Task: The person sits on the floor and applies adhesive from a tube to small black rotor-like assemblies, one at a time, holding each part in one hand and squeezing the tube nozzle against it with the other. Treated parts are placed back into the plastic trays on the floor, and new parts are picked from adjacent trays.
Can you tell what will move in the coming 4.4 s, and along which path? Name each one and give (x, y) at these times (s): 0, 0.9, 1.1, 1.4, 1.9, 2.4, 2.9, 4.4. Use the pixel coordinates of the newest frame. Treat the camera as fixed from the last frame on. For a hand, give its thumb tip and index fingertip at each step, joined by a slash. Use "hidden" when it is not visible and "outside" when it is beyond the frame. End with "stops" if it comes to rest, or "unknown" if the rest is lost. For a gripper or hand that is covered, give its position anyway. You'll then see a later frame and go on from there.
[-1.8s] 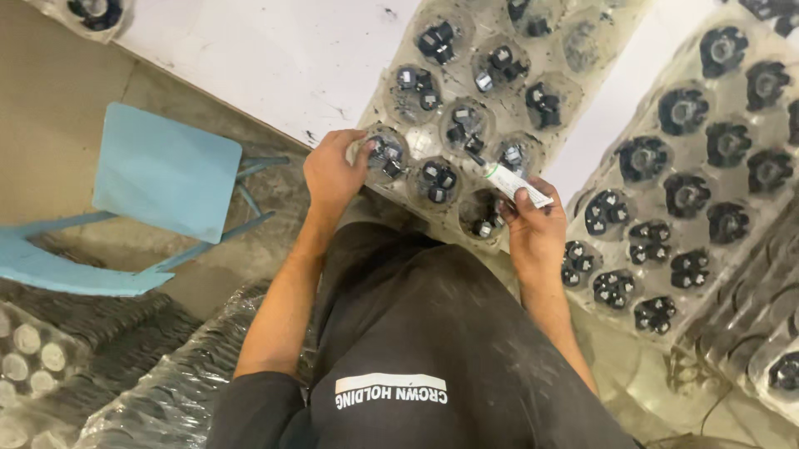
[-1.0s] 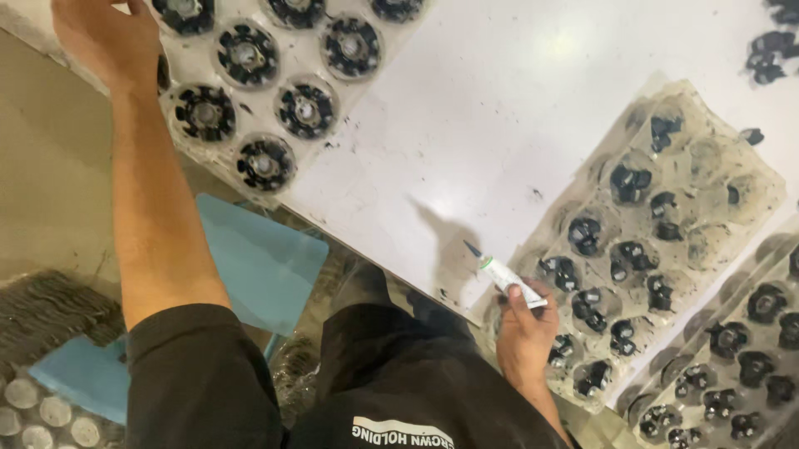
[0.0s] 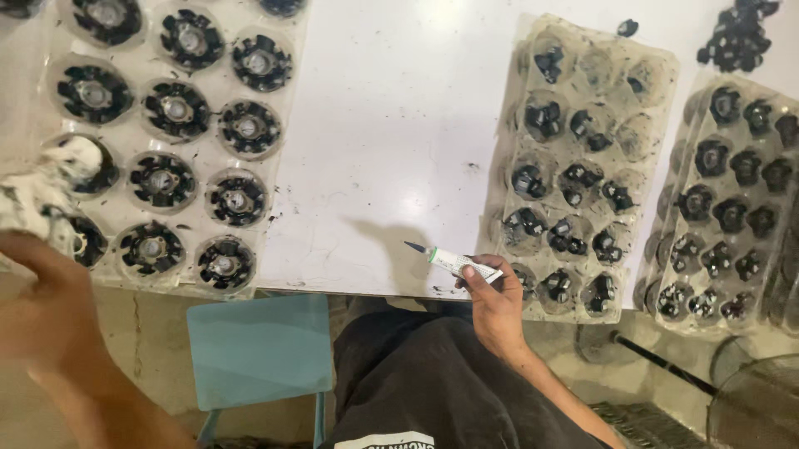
white and blue adhesive tube: (461, 264) (737, 326) (772, 343) (756, 343) (690, 315) (687, 313) (731, 313) (721, 421)
stained white rag: (44, 200) outside outside (752, 267) (686, 259) stops
left hand: (31, 277)/(12, 263) (778, 343)/(766, 337) outside (698, 266)/(698, 261) (635, 281)/(632, 265) (642, 282)/(643, 276) (656, 250)/(646, 251) (643, 373)/(667, 348)
right hand: (473, 272)/(475, 262) (749, 338)/(756, 333) (783, 357)/(789, 353) (765, 354)/(770, 351) (697, 323)/(698, 318) (688, 319)/(694, 314) (736, 320)/(745, 321) (730, 431)/(759, 443)

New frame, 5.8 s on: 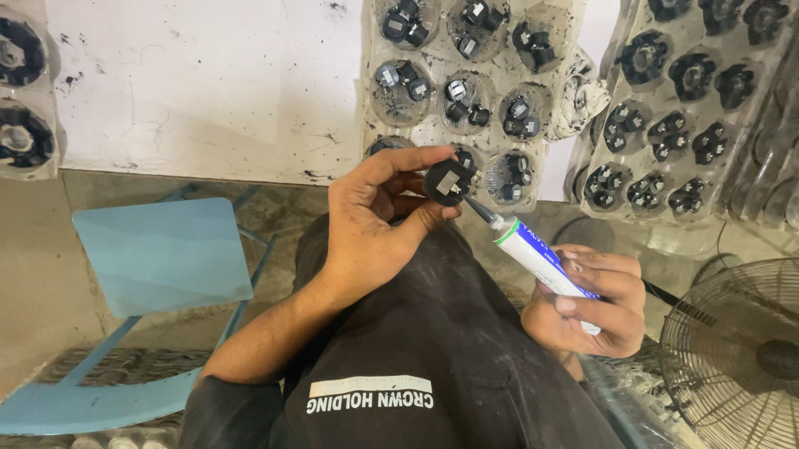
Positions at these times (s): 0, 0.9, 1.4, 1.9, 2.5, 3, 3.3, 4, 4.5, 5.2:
white and blue adhesive tube: (543, 264) (552, 253) (549, 262) (542, 259) (540, 248) (556, 253) (562, 255) (550, 213) (547, 266) (534, 256)
small black cylindrical part: (447, 182) (452, 189) (459, 203) (458, 202) (438, 194) (396, 187) stops
small black cylindrical part: hidden hidden hidden hidden hidden hidden hidden (406, 153) (443, 190) (445, 180)
left hand: (449, 205)/(445, 155) (454, 216)/(448, 162) (460, 232)/(458, 176) (446, 225)/(455, 181) (422, 209)/(426, 175) (377, 184)/(393, 175) (373, 177)/(390, 162) (409, 173)/(405, 136) (436, 203)/(446, 157) (437, 205)/(449, 148)
right hand: (540, 262)/(567, 290) (554, 260)/(585, 282) (548, 264)/(578, 290) (547, 259)/(572, 287) (546, 253)/(574, 274) (560, 261)/(589, 278) (563, 264)/(591, 280) (560, 239)/(588, 227) (554, 272)/(581, 291) (530, 253)/(557, 282)

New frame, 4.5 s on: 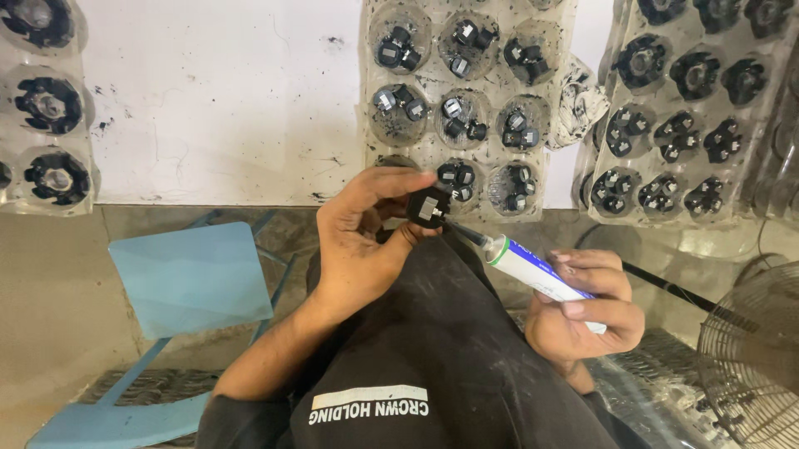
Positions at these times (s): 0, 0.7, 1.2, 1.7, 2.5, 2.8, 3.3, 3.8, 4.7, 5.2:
white and blue adhesive tube: (539, 277) (526, 268) (525, 266) (525, 263) (532, 258) (529, 260) (553, 256) (553, 256) (586, 258) (552, 283)
small black cylindrical part: (428, 207) (431, 198) (431, 194) (433, 193) (449, 208) (446, 212) (405, 179) (379, 182) hidden hidden
small black cylindrical part: hidden hidden hidden hidden (405, 173) (405, 173) (405, 173) (405, 173) (411, 163) (444, 202)
left hand: (423, 220)/(426, 176) (426, 222)/(431, 167) (432, 218)/(430, 164) (438, 220)/(433, 167) (439, 227)/(450, 188) (432, 226)/(448, 193) (405, 194)/(398, 164) (374, 193)/(372, 176) (415, 175)/(415, 146) (441, 220)/(439, 174)
right hand: (547, 283)/(575, 302) (522, 265)/(549, 293) (524, 263)/(549, 292) (531, 262)/(554, 288) (535, 257)/(556, 286) (532, 259)/(553, 287) (555, 262)/(584, 285) (558, 268)/(587, 286) (594, 277)/(627, 280) (561, 292)/(593, 305)

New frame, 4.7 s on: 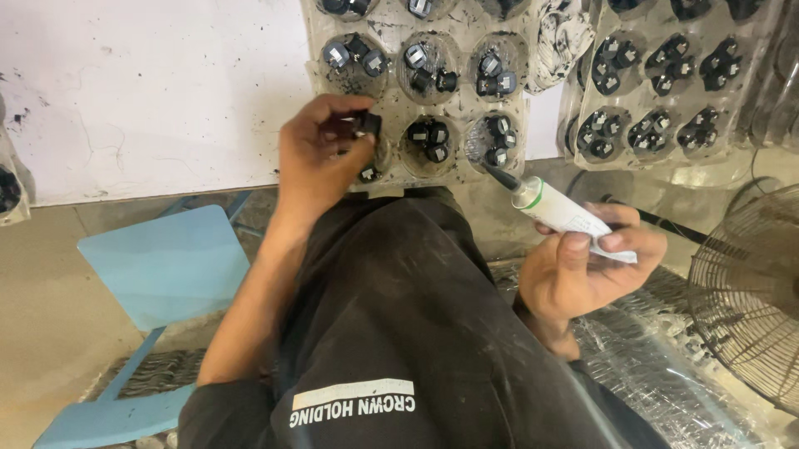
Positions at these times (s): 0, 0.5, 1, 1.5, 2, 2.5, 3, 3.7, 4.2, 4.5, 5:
white and blue adhesive tube: (566, 217) (530, 249) (512, 246) (512, 249) (509, 249) (523, 244) (518, 243) (510, 236) (568, 215) (616, 195) (682, 157)
small black cylindrical part: (366, 126) (396, 175) (401, 179) (402, 179) (400, 178) (412, 184) (419, 194) (407, 190) (373, 135) (379, 144) (392, 137)
small black cylindrical part: (373, 64) (373, 64) (373, 64) (373, 64) (373, 64) (373, 64) (373, 64) (373, 64) (373, 64) (373, 64) (392, 65)
left hand: (374, 140)/(369, 105) (399, 194)/(387, 142) (401, 202)/(399, 145) (406, 204)/(402, 146) (403, 202)/(399, 145) (415, 207)/(416, 154) (414, 213)/(422, 169) (393, 203)/(412, 164) (379, 146)/(368, 120) (387, 153)/(371, 138) (382, 73)/(388, 42)
right hand: (574, 239)/(610, 238) (539, 258)/(574, 269) (509, 250)/(545, 274) (510, 247)/(535, 278) (508, 247)/(531, 279) (524, 251)/(558, 275) (521, 240)/(549, 276) (510, 235)/(539, 263) (578, 232)/(616, 242) (621, 208)/(662, 217) (691, 170)/(731, 176)

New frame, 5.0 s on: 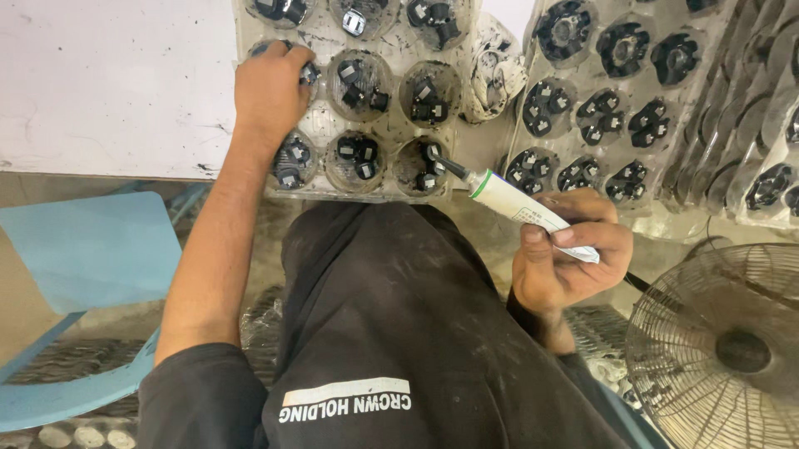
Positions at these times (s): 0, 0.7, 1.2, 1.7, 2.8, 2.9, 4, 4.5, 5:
white and blue adhesive tube: (526, 211) (544, 182) (526, 250) (505, 256) (495, 258) (493, 256) (494, 257) (503, 227) (467, 228)
small black cylindrical part: (297, 79) (302, 90) (393, 184) (389, 193) (388, 192) (387, 193) (396, 212) (294, 108) (295, 93)
left hand: (303, 87)/(308, 59) (323, 111)/(296, 66) (391, 199)/(385, 145) (383, 215)/(387, 157) (398, 217)/(388, 160) (402, 217)/(392, 160) (384, 227)/(401, 185) (310, 125)/(285, 90) (274, 106)/(291, 80)
right hand: (530, 225)/(567, 235) (564, 205)/(589, 189) (525, 250)/(567, 278) (495, 246)/(534, 287) (492, 250)/(526, 292) (493, 250)/(527, 290) (492, 249)/(522, 290) (505, 238)/(541, 253) (467, 234)/(502, 250)

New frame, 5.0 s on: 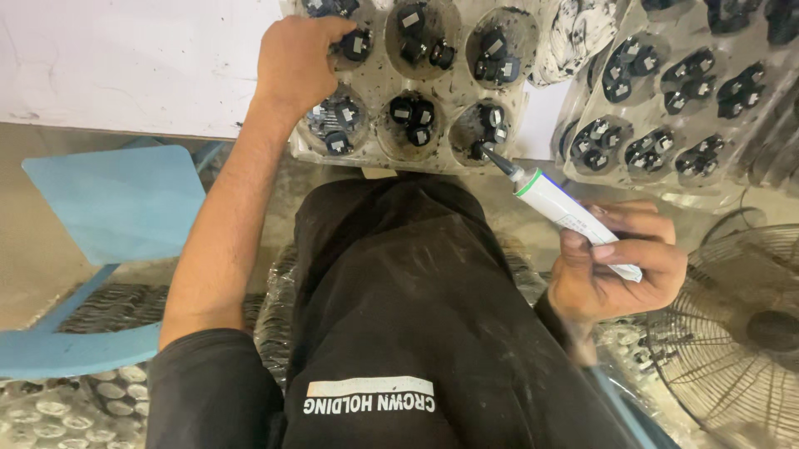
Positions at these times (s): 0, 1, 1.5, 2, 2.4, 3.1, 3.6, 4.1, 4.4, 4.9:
white and blue adhesive tube: (572, 217) (502, 212) (475, 200) (455, 244) (431, 271) (407, 274) (407, 267) (407, 263) stops
small black cylindrical part: (356, 45) (339, 46) stops
small black cylindrical part: hidden (291, 21) (200, 99) (125, 201) (98, 248) (114, 242) (125, 221) (128, 204) (150, 205) (192, 225)
left hand: (328, 59)/(349, 28) (304, 38)/outside (302, 121)/(279, 54) (291, 177)/(270, 113) (281, 204)/(262, 145) (278, 208)/(264, 148) (287, 205)/(271, 139) (285, 197)/(270, 129) (298, 204)/(287, 133) (301, 221)/(316, 163)
right hand: (575, 225)/(612, 244) (500, 225)/(542, 244) (477, 227)/(524, 225) (451, 263)/(505, 278) (428, 276)/(469, 309) (403, 265)/(430, 308) (413, 269)/(430, 306) (409, 268)/(426, 305) (407, 264)/(428, 301) (404, 258)/(432, 299)

